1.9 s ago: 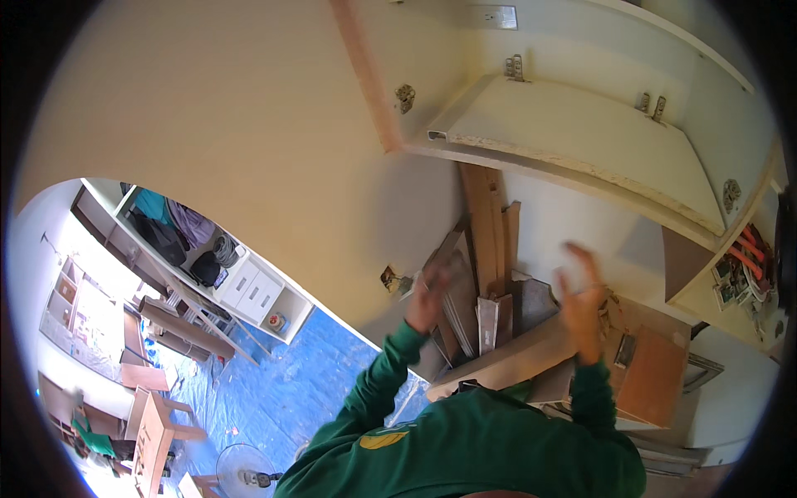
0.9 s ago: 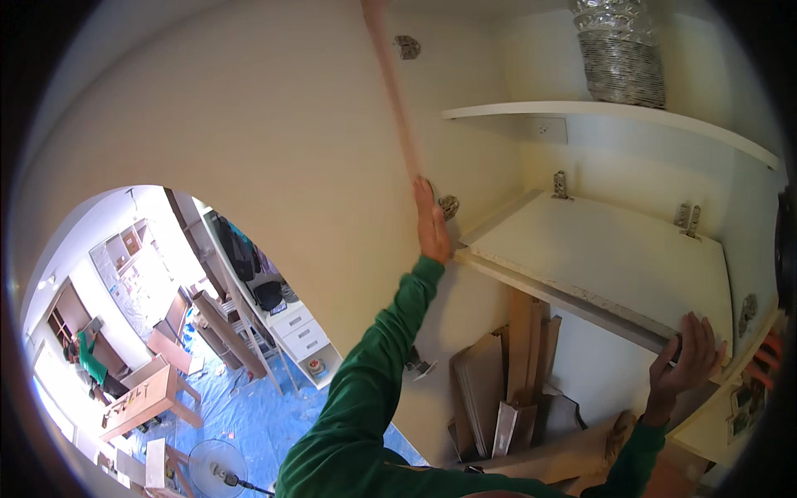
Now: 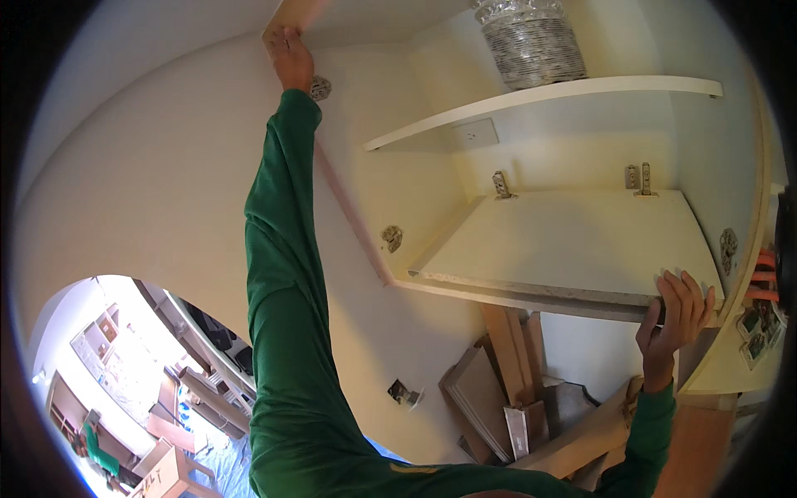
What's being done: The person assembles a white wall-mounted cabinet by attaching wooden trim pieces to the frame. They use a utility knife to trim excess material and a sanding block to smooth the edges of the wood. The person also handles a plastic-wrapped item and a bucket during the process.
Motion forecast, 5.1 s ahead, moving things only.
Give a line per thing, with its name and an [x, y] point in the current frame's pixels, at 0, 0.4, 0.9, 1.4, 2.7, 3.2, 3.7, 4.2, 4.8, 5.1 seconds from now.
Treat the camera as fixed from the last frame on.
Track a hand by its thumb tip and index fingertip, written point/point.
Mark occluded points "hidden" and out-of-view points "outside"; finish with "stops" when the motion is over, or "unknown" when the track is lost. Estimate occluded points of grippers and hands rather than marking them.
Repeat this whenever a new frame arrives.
left hand: [292, 26]/[294, 24] [325, 2]/outside outside outside unknown
right hand: [659, 300]/[662, 278] [662, 301]/[666, 281] [664, 310]/[673, 288] [731, 204]/[771, 169] [730, 207]/[749, 173] [734, 205]/[758, 173] [741, 209]/[759, 178] [733, 204]/[752, 177] [732, 205]/[754, 172] [736, 207]/[758, 173]

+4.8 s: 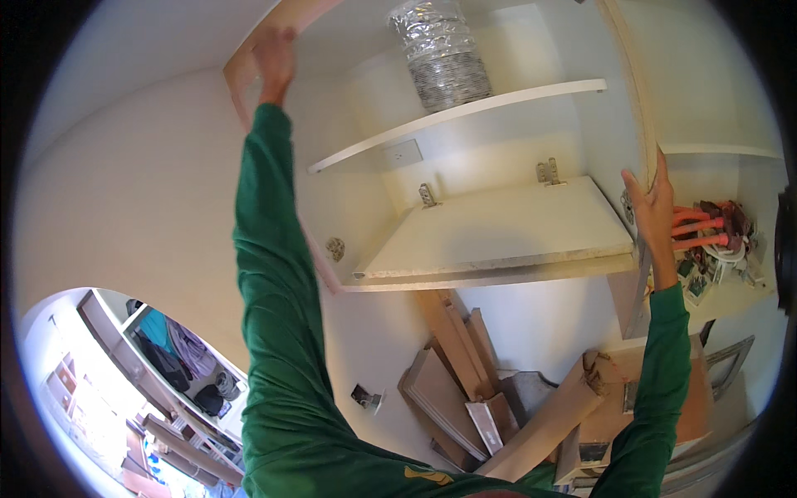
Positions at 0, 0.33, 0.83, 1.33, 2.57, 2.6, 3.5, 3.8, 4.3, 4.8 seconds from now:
left hand: [299, 29]/[293, 27] outside outside outside [281, 39]/[269, 35] [299, 27]/[284, 20] outside outside outside outside

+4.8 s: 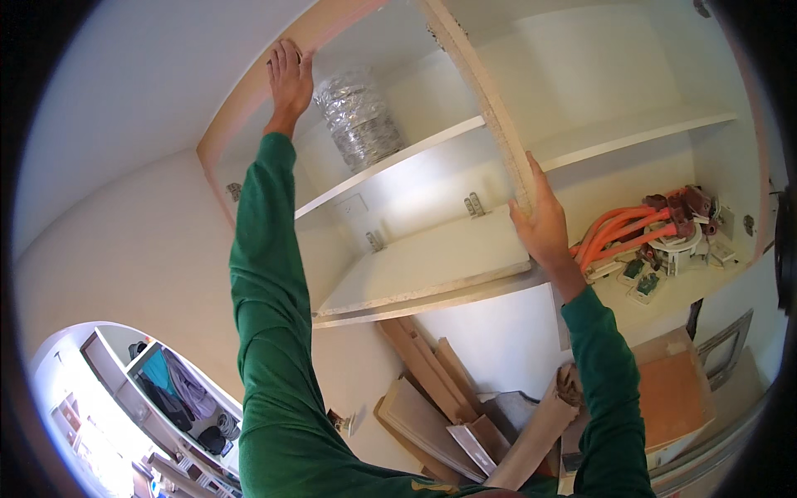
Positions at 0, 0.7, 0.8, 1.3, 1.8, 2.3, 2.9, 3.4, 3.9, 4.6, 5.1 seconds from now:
left hand: [311, 53]/[292, 39] [311, 69]/[292, 44] [275, 93]/[260, 75] [290, 72]/[274, 59] [368, 33]/[354, 2] [370, 23]/[354, 1] [255, 103]/[242, 91] [417, 1]/outside [226, 125]/[215, 118] [428, 2]/outside [218, 167]/[215, 156]
right hand: [515, 201]/[534, 154] [532, 201]/[548, 159] [535, 200]/[554, 160] [533, 198]/[549, 158] [533, 198]/[548, 155] [524, 200]/[542, 152] [516, 202]/[537, 153] [523, 200]/[539, 157] [537, 194]/[555, 155] [525, 199]/[540, 155] [510, 205]/[537, 162]

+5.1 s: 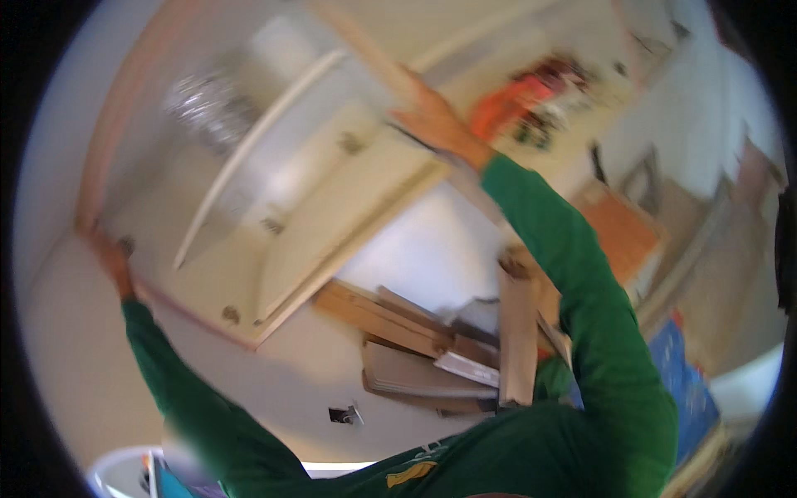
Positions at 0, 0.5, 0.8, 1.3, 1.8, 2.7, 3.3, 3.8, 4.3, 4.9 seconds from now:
worn piece of sandpaper: hidden [236, 247] [256, 259] [240, 260] [244, 263] [268, 248] [279, 241] [265, 243] [274, 253] [273, 255]
flat black scraper blade: [574, 318] [574, 318] [574, 318] [574, 309] [588, 288] [557, 306] [581, 317] outside outside outside
left hand: [114, 223]/[108, 215] [224, 266]/[224, 255] [242, 268]/[245, 271] [231, 261]/[223, 261] [242, 257]/[234, 262] [258, 249]/[258, 262] [273, 248]/[288, 257] [254, 254]/[268, 260] [261, 257]/[273, 264] [261, 259]/[272, 266]
right hand: [400, 110]/[411, 64] [585, 235]/[594, 226] [604, 355]/[609, 359] [573, 331]/[593, 318] [588, 316]/[590, 307] [565, 307]/[579, 317] [610, 308]/[606, 301] outside outside outside

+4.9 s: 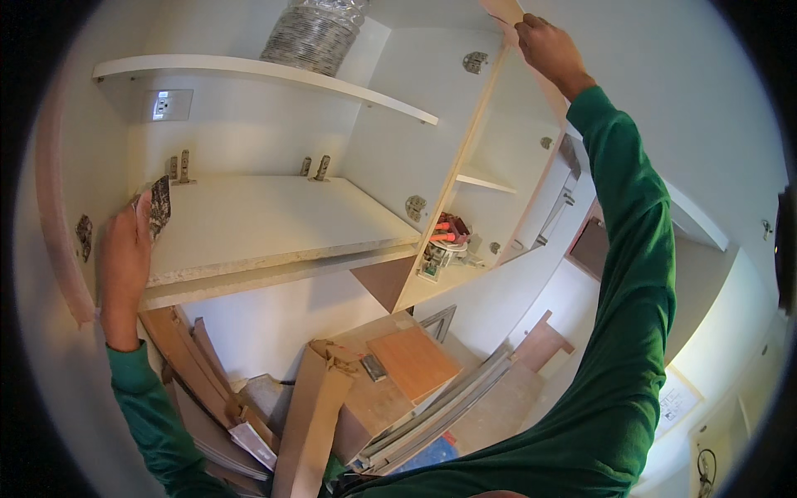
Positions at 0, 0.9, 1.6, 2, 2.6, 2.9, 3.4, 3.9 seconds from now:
left hand: [144, 197]/[137, 222] [144, 200]/[136, 215] [142, 202]/[136, 204] [140, 205]/[136, 194] [135, 210]/[133, 191] [137, 210]/[135, 190] [135, 211]/[134, 189] [129, 215]/[128, 187]

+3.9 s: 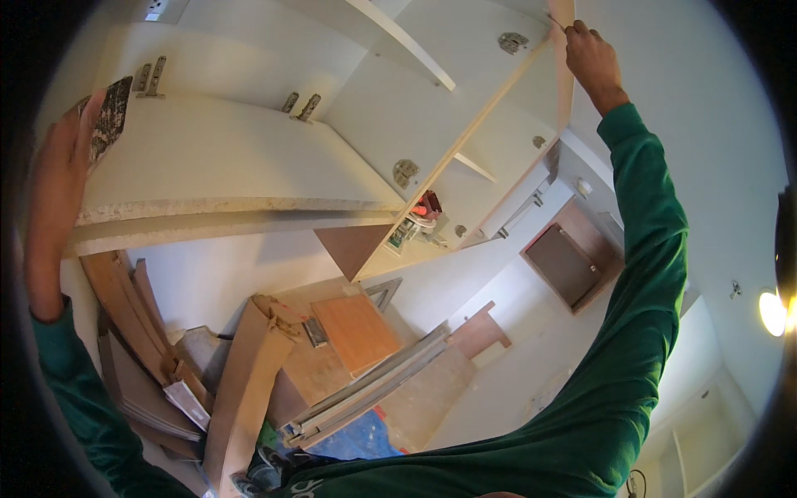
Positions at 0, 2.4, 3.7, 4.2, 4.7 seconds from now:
worn piece of sandpaper: [110, 116] [107, 118] [99, 117] [124, 101] [158, 83]
flat black scraper blade: [557, 22] hidden [551, 31] [557, 32] [550, 46]
left hand: [79, 128]/[87, 94] [87, 108]/[88, 100] [77, 120]/[82, 107] unknown
right hand: [573, 43]/[570, 33] [576, 48]/[572, 40] [569, 38]/[556, 29] [579, 43]/[564, 31] [568, 53]/[556, 44]

